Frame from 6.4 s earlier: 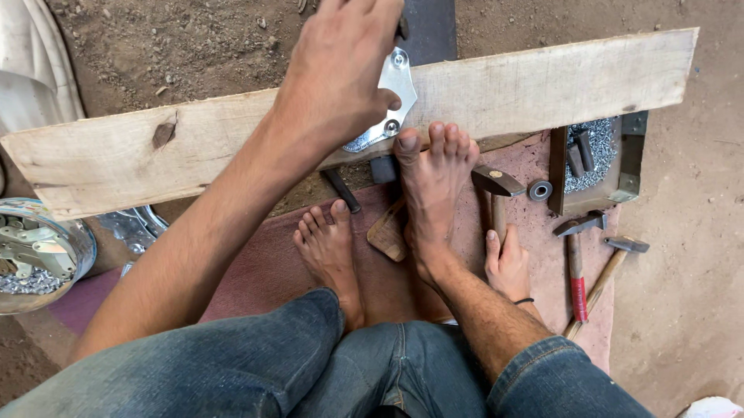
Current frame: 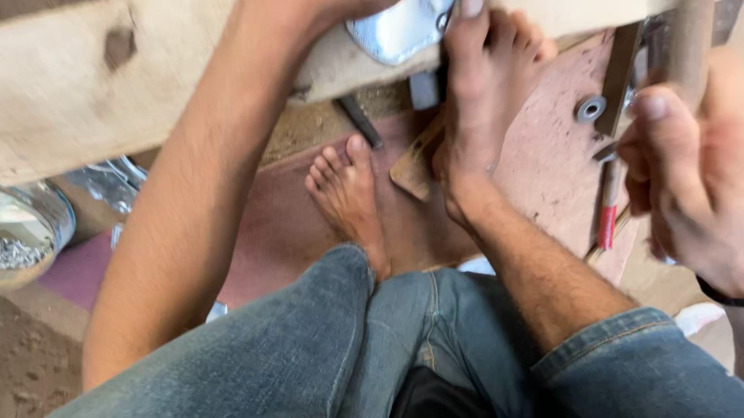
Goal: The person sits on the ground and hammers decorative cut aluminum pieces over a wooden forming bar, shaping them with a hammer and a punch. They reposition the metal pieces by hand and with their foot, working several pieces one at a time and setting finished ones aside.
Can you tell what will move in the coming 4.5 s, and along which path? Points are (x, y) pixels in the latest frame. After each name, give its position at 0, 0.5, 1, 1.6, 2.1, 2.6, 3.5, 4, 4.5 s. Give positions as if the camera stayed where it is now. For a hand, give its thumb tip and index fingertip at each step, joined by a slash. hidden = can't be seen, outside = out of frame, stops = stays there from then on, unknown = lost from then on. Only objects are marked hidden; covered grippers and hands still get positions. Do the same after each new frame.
shiny cut aluminum plate: (401, 26) (401, 26) (401, 26) (401, 26) (401, 26) outside outside outside outside
large hammer with red-tipped wooden handle: (686, 75) (677, 215) (601, 44) (573, 57) (578, 51) (610, 21) outside stops
right hand: (456, 41)/(463, 36) (460, 65)/(466, 50) (574, 67)/(570, 81) (551, 97)/(563, 95) (554, 95)/(567, 96) (613, 37)/(605, 59) outside outside (560, 74)/(630, 27)

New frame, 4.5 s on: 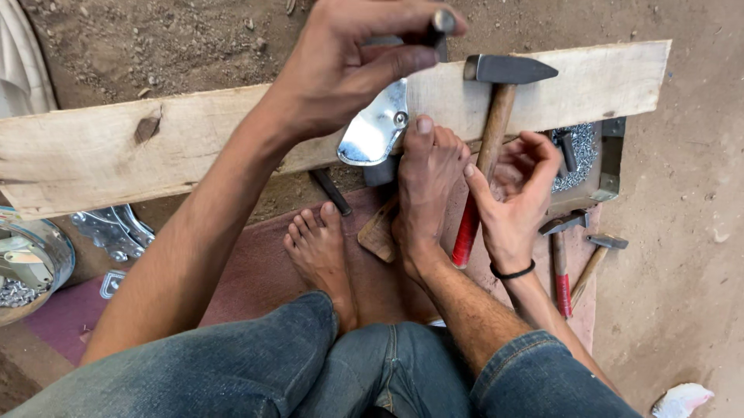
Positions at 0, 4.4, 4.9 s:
large hammer with red-tipped wooden handle: (493, 139) (527, 246) (546, 195)
right hand: (473, 170)/(517, 142) (390, 144)/(406, 156) (387, 140)/(403, 151)

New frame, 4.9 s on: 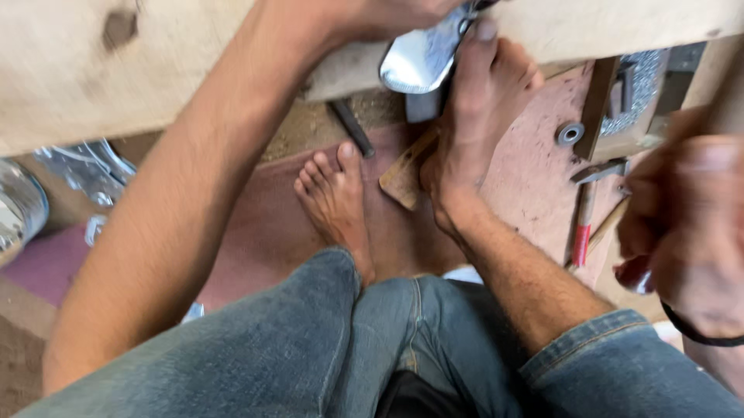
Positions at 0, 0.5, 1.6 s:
shiny cut aluminum plate: (423, 53) (423, 53) (431, 11)
large hammer with red-tipped wooden handle: (715, 128) (612, 65) (557, 76)
right hand: (445, 52)/(458, 69) (595, 129)/(577, 147) (538, 117)/(548, 121)

